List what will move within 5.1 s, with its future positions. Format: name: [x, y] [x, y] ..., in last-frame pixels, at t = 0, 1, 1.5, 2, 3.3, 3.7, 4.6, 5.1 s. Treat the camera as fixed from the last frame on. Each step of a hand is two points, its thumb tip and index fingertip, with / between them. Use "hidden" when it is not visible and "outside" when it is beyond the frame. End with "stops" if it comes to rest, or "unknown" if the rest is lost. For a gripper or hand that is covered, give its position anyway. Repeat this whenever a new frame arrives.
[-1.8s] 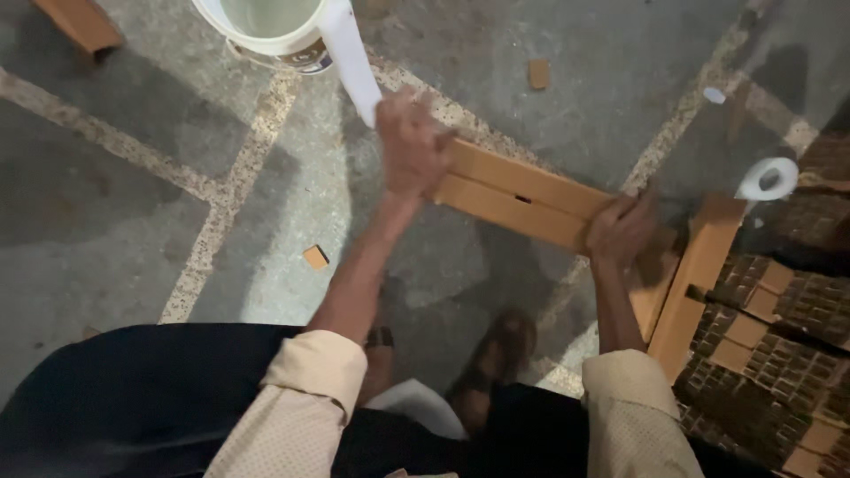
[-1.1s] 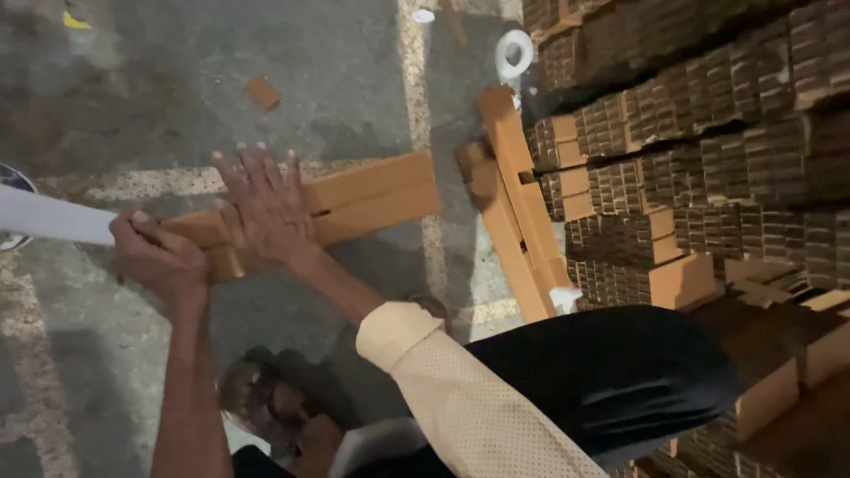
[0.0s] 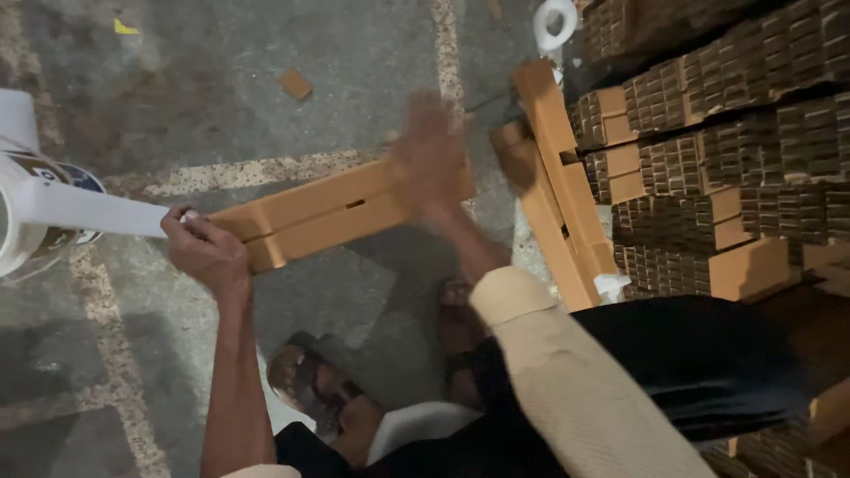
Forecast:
bundle of nested cardboard angle pieces: [345, 208] [356, 207] [352, 220] [339, 246] [343, 225] stops
notched cardboard angle piece: [568, 173] [568, 173] [568, 173] [568, 173] [568, 173] [568, 173] [568, 173] [562, 156]
left hand: [190, 215]/[186, 207] [187, 239]/[215, 237] [249, 245]/[218, 244] [332, 205]/[293, 167] [370, 215]/[343, 185] [366, 212]/[340, 185] [375, 210]/[348, 181] [361, 208]/[347, 178]
right hand: [394, 139]/[417, 98] [501, 135]/[490, 140] [488, 150]/[485, 141] [389, 141]/[395, 134] [412, 156]/[412, 146] [443, 147]/[441, 139] [402, 162]/[405, 153] [517, 157]/[563, 134]

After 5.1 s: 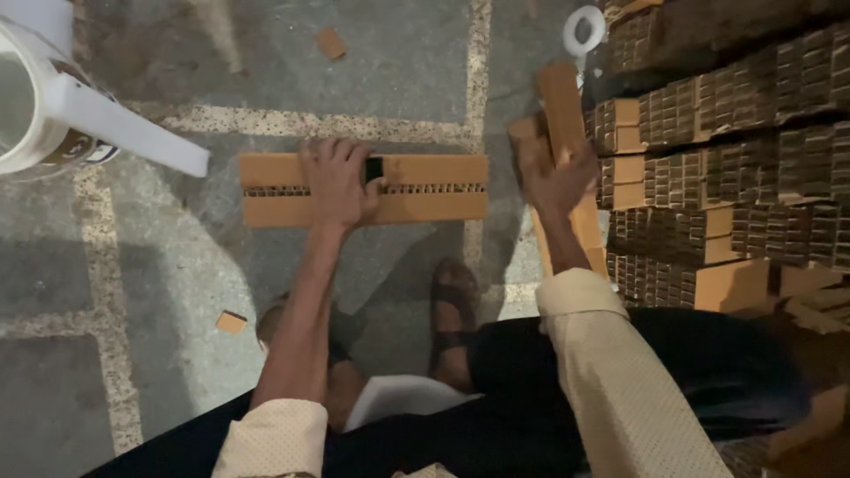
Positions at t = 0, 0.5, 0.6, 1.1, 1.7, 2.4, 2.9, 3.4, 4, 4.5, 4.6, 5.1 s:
bundle of nested cardboard angle pieces: [364, 189] [363, 189] [364, 189] [364, 190] [353, 210] stops
notched cardboard angle piece: [571, 166] [560, 159] [561, 161] [565, 154] [526, 48] [253, 95] [178, 132] outside outside stops
pair of cardboard angle pieces: [547, 193] [536, 177] [536, 182] [542, 186] [574, 118] [393, 92] [259, 190] [312, 126] [246, 207] [215, 188] [205, 212] outside
left hand: [379, 181]/[370, 149] [383, 181]/[373, 151] [383, 180]/[374, 153] [380, 176]/[371, 153] [522, 216]/[494, 149] [187, 171]/[202, 145] [115, 210]/[148, 189] outside [212, 268]/[248, 235] [215, 258]/[217, 225] [236, 273]/[221, 226] [155, 302]/[130, 284]
right hand: [530, 160]/[576, 145] [525, 203]/[583, 172] [524, 208]/[583, 172] [536, 186]/[563, 154] [563, 44]/outside [386, 93]/[371, 36] [274, 147]/[237, 128] [350, 141]/[333, 119] [272, 224]/[242, 160] [218, 250]/[205, 199] [211, 254]/[216, 176] [518, 148]/[551, 126]

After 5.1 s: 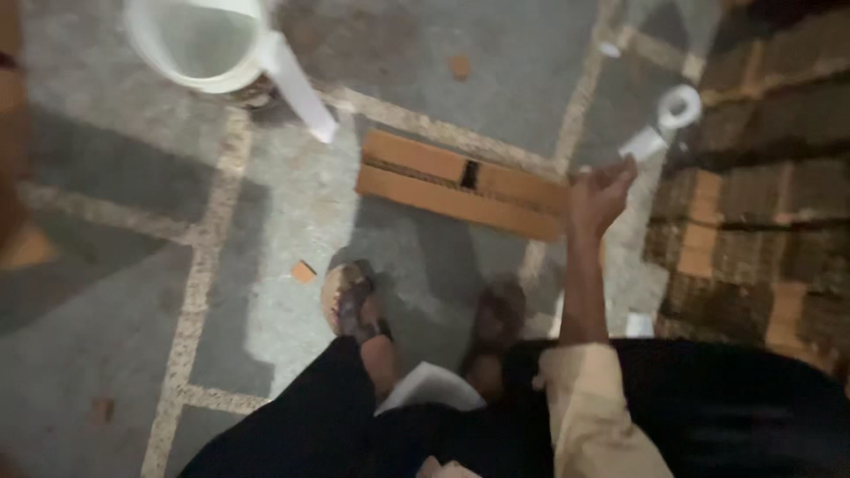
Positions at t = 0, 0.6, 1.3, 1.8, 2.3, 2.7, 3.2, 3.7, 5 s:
bundle of nested cardboard angle pieces: [462, 186] [462, 186] [462, 186] [462, 186] [462, 186] [462, 186] [462, 186] [438, 178] [450, 157]
long cardboard angle piece: [569, 247] [568, 245] [570, 247] [570, 246] [605, 201] [532, 89] [2, 295] hidden hidden
left hand: [255, 237]/[236, 220] [254, 193]/[236, 172] [307, 237]/[300, 211] [326, 237]/[320, 214] [336, 235]/[333, 212] [414, 222]/[405, 169] [141, 247]/[119, 236] [270, 176]/[251, 142] [425, 202]/[427, 151]
right hand: [581, 177]/[614, 161] [554, 250]/[584, 237] [550, 251]/[580, 246] [550, 250]/[575, 245] [585, 218]/[630, 208] [475, 127]/[499, 101] [326, 230]/[335, 169] [516, 164]/[521, 156] [482, 138]/[477, 139]

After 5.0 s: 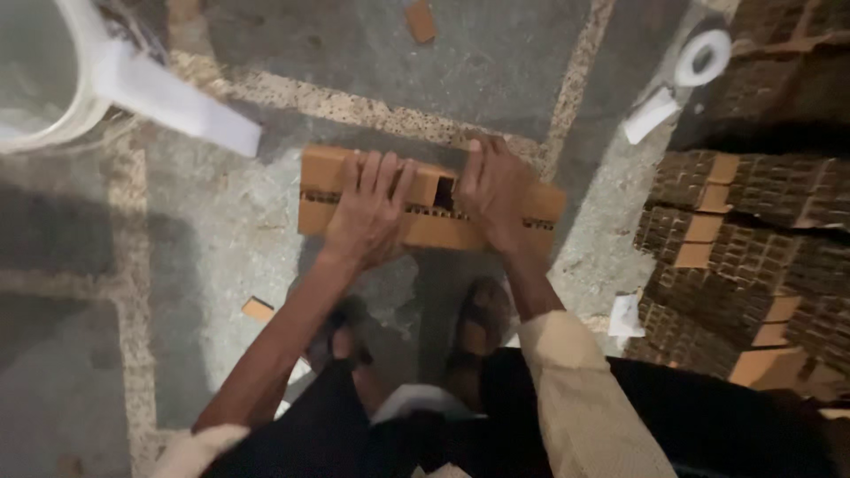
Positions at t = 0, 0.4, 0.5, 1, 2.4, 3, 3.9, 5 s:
bundle of nested cardboard angle pieces: [430, 203] [429, 202] [430, 210] [429, 196] [433, 212] [434, 208] [447, 209] [442, 203]
left hand: [405, 222]/[405, 163] [418, 240]/[404, 160] [420, 245]/[403, 162] [411, 229]/[400, 159] [404, 227]/[407, 163] [411, 239]/[400, 175] [374, 222]/[343, 154] [378, 234]/[339, 148]
right hand: [476, 147]/[470, 138] [504, 143]/[503, 134] [528, 147]/[525, 137] [526, 145]/[520, 148] [475, 149]/[477, 158] [413, 132]/[406, 110] [387, 140]/[391, 104] [340, 112]/[352, 96]

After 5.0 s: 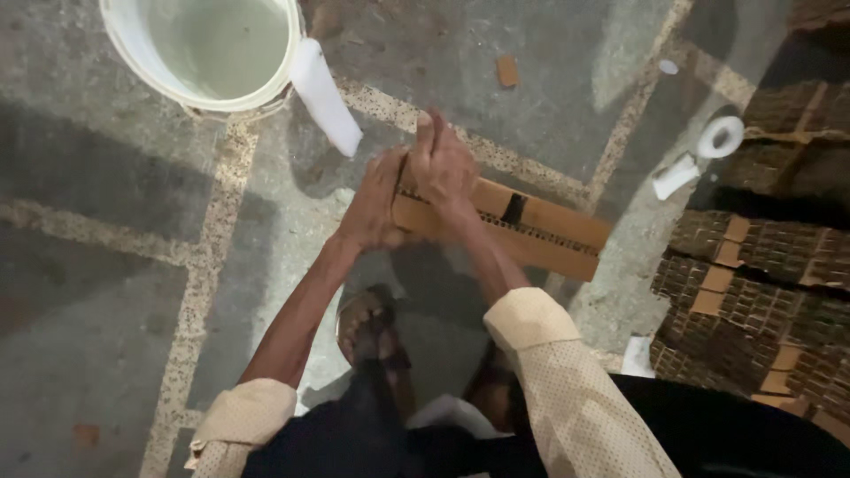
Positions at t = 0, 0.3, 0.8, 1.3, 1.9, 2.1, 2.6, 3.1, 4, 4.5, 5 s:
bundle of nested cardboard angle pieces: [502, 220] [515, 214] [499, 228] [499, 229] [489, 234] [496, 238] [487, 227] [489, 228] [480, 227] [491, 217] [471, 243]
left hand: [430, 238]/[413, 151] [431, 233]/[414, 145] [423, 247]/[409, 161] [419, 248]/[404, 157] [456, 264]/[497, 208] [466, 270]/[513, 231] [465, 267]/[507, 231] [470, 267]/[514, 232] [468, 265]/[512, 234] [409, 159]/[382, 166] [374, 212]/[351, 202]
right hand: [425, 117]/[432, 105] [388, 116]/[408, 78] [424, 151]/[433, 127] [457, 155]/[463, 129] [537, 183]/[539, 161] [547, 181]/[552, 157] [549, 186]/[558, 163] [594, 204]/[608, 180] [620, 202]/[598, 184] [608, 217]/[582, 214] [600, 237]/[590, 233]

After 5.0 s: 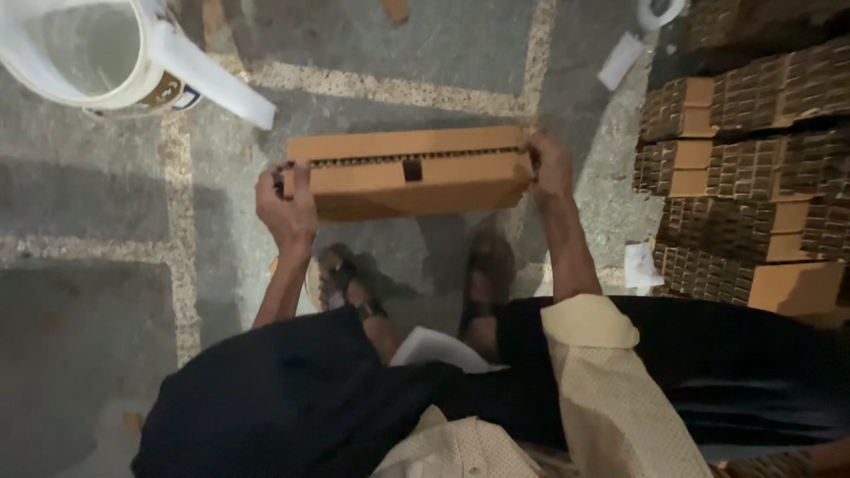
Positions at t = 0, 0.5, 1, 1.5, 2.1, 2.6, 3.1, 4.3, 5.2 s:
left hand: [301, 160]/[284, 161] [372, 153]/[361, 120] [387, 147]/[388, 115] [350, 151]/[342, 127] [311, 144]/[290, 126] [303, 145]/[284, 137] [258, 151]/[265, 146] [319, 164]/[252, 136] [393, 200]/[381, 143]
right hand: [539, 133]/[530, 134] [448, 133]/[467, 110] [420, 126]/[431, 97] [465, 131]/[478, 105] [488, 127]/[506, 96] [494, 131]/[508, 105] [520, 125]/[536, 96] [541, 146]/[521, 164] [417, 115]/[423, 105]

